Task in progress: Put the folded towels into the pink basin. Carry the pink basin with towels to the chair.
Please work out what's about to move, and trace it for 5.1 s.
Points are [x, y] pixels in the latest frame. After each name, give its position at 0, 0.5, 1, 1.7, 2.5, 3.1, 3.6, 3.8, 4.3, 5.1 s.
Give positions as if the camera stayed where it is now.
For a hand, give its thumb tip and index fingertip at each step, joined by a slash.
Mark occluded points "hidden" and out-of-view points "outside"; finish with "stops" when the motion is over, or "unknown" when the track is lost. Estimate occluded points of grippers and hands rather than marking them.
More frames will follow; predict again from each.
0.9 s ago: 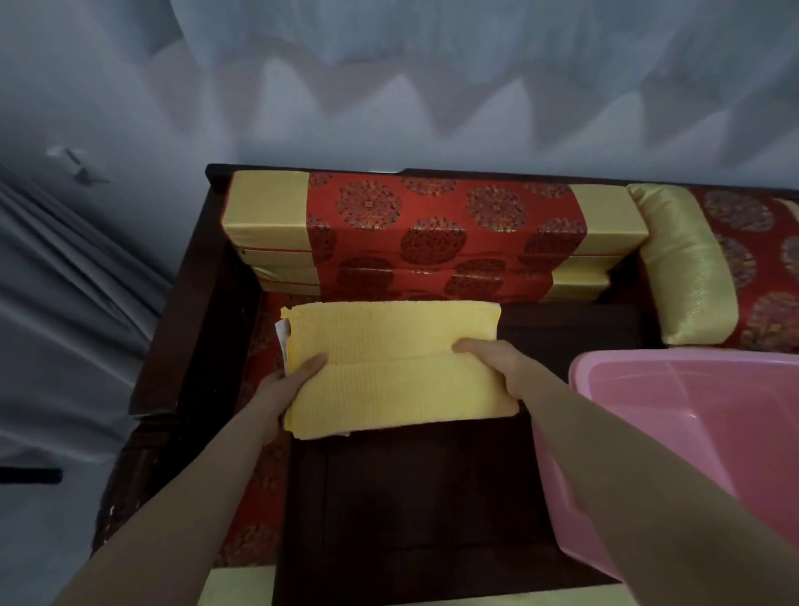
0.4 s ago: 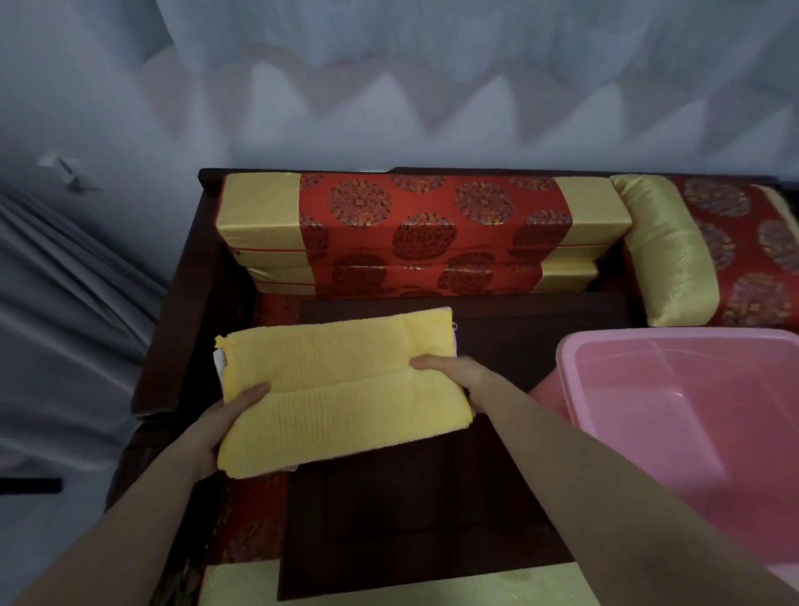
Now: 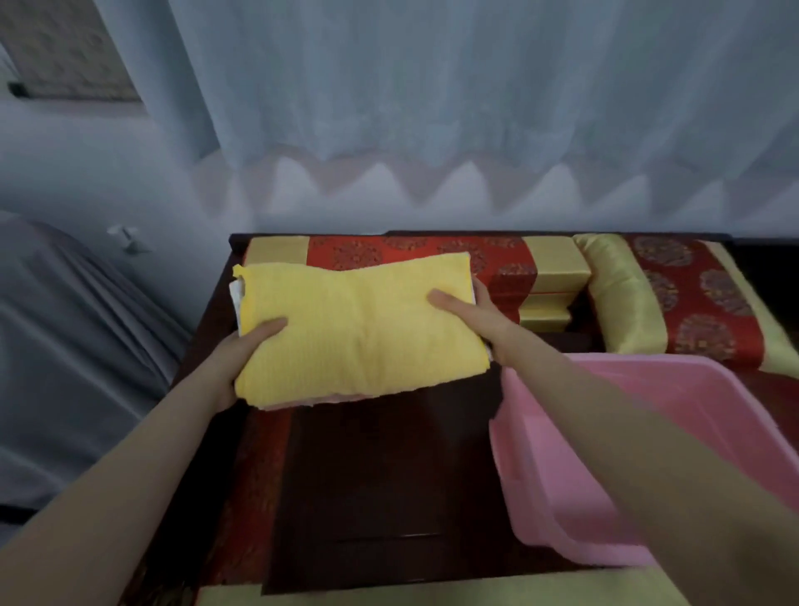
stack of folded towels, yellow on top: [362, 332] [729, 384] [664, 463] [640, 467] [651, 478] outside outside outside outside outside
pink plastic basin: [649, 456] [649, 456] [649, 456] [649, 456] [670, 464] outside outside outside outside outside
left hand: [288, 315]/[272, 326] [703, 373]/[579, 362] [628, 452]/[574, 453] [620, 507]/[571, 425] [551, 443]/[532, 433] outside outside outside outside outside
right hand: [429, 294]/[465, 275] outside/[792, 323] [702, 437]/[698, 406] [690, 501]/[660, 419] [786, 429]/[770, 439] outside unknown

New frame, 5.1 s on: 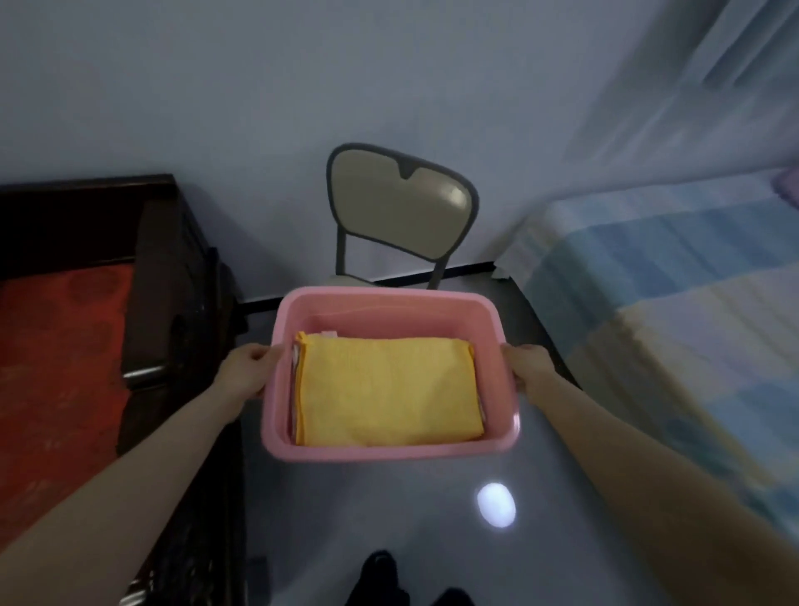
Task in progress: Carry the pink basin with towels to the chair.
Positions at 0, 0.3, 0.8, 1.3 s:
stack of folded towels, yellow on top: [387, 391] [366, 331] [343, 320] [343, 318]
pink plastic basin: [390, 372] [366, 315] [341, 306] [340, 302]
left hand: [285, 342]/[283, 362] [279, 317]/[278, 322] [271, 317]/[272, 320] [272, 310]/[267, 312]
right hand: [499, 352]/[504, 366] [447, 289]/[451, 294] [405, 289]/[404, 288] [401, 281]/[404, 286]

